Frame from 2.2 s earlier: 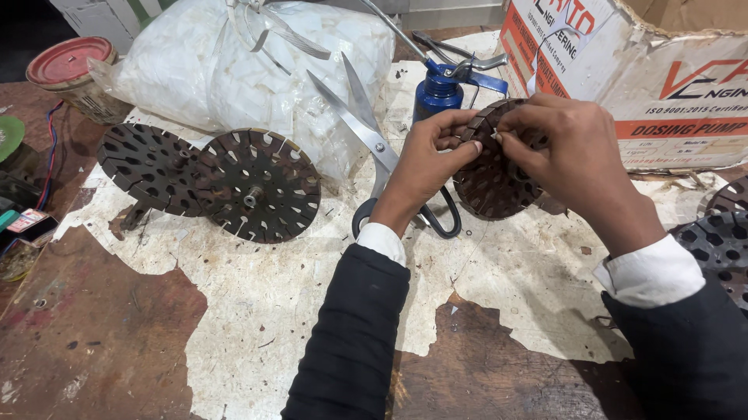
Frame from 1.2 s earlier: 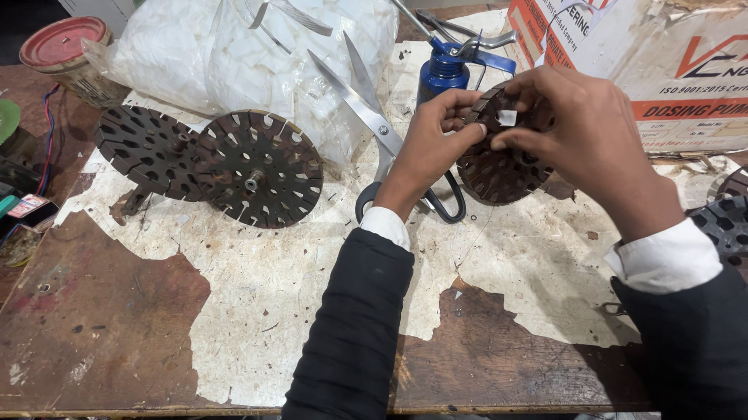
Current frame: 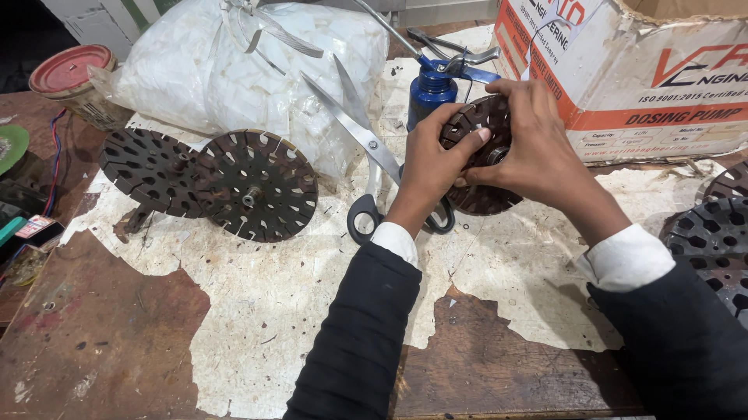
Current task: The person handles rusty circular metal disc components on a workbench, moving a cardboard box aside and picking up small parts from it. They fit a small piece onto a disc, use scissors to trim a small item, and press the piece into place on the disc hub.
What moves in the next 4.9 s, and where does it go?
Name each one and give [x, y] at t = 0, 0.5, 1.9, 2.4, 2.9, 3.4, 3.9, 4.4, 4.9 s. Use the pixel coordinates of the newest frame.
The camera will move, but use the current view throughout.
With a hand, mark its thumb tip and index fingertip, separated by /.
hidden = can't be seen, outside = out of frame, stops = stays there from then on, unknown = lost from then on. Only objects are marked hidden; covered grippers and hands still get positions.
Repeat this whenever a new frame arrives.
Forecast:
left hand: [485, 134]/[473, 113] [458, 107]/[468, 123] [462, 103]/[477, 130] [482, 126]/[472, 136] [481, 127]/[471, 136] [463, 109]/[467, 135] [460, 106]/[465, 137] [483, 138]/[473, 135] [484, 150]/[468, 128]
right hand: [468, 178]/[493, 87] [492, 114]/[490, 98] [492, 122]/[496, 98] [497, 131]/[491, 97] [492, 128]/[491, 96] [494, 133]/[487, 96] [531, 118]/[496, 97] stops

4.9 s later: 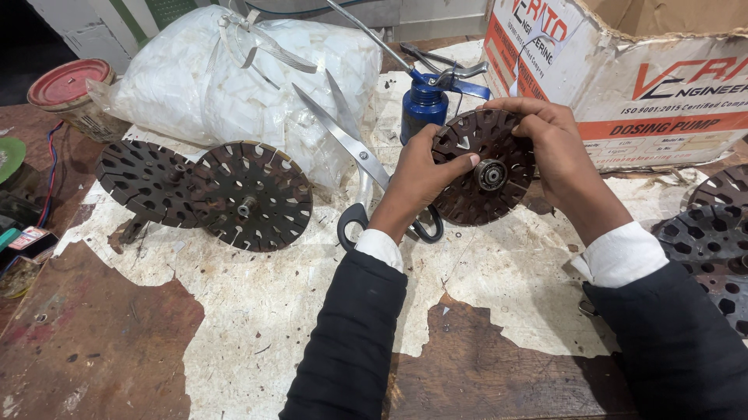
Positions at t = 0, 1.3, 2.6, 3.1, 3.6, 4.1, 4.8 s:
small white insulation piece: hidden hidden hidden hidden hidden [578, 28] [535, 49]
left hand: [475, 160]/[460, 139] [470, 138]/[463, 148] [462, 123]/[467, 110] [462, 125]/[466, 113] [462, 124]/[466, 114] [462, 125]/[466, 113] [457, 115]/[454, 102]
right hand: [520, 130]/[486, 111] [522, 129]/[488, 114] [626, 5]/[620, 6] [593, 55]/[579, 44] [585, 39]/[586, 38] [583, 51]/[584, 48] [541, 36]/[542, 44]

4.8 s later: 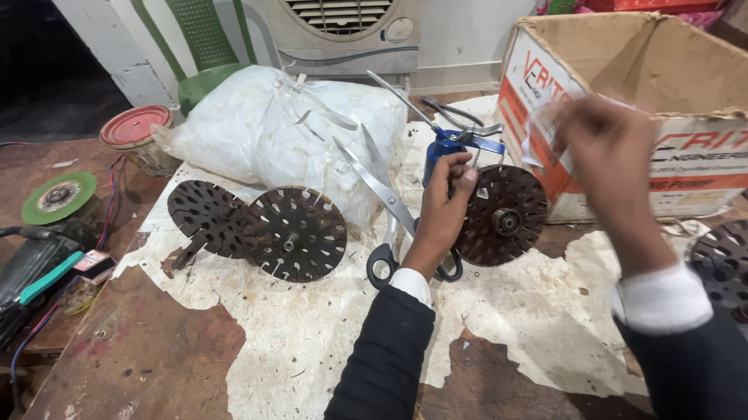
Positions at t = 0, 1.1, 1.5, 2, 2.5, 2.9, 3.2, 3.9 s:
small white insulation piece: [545, 119] [486, 179] [492, 183] [497, 173] [497, 181] [500, 186] [493, 185] [491, 190]
left hand: [474, 168]/[471, 155] [476, 177]/[473, 167] [484, 177]/[485, 173] [490, 181]/[487, 167] [484, 183]/[485, 175] [483, 189]/[491, 184] [483, 190]/[483, 187] [483, 189]/[480, 191]
right hand: [550, 109]/[551, 115] [502, 186]/[497, 169] [506, 184]/[500, 179] [509, 178]/[509, 169] [507, 182]/[506, 175] [508, 187]/[510, 190] [507, 186]/[503, 184] [502, 182]/[491, 183]

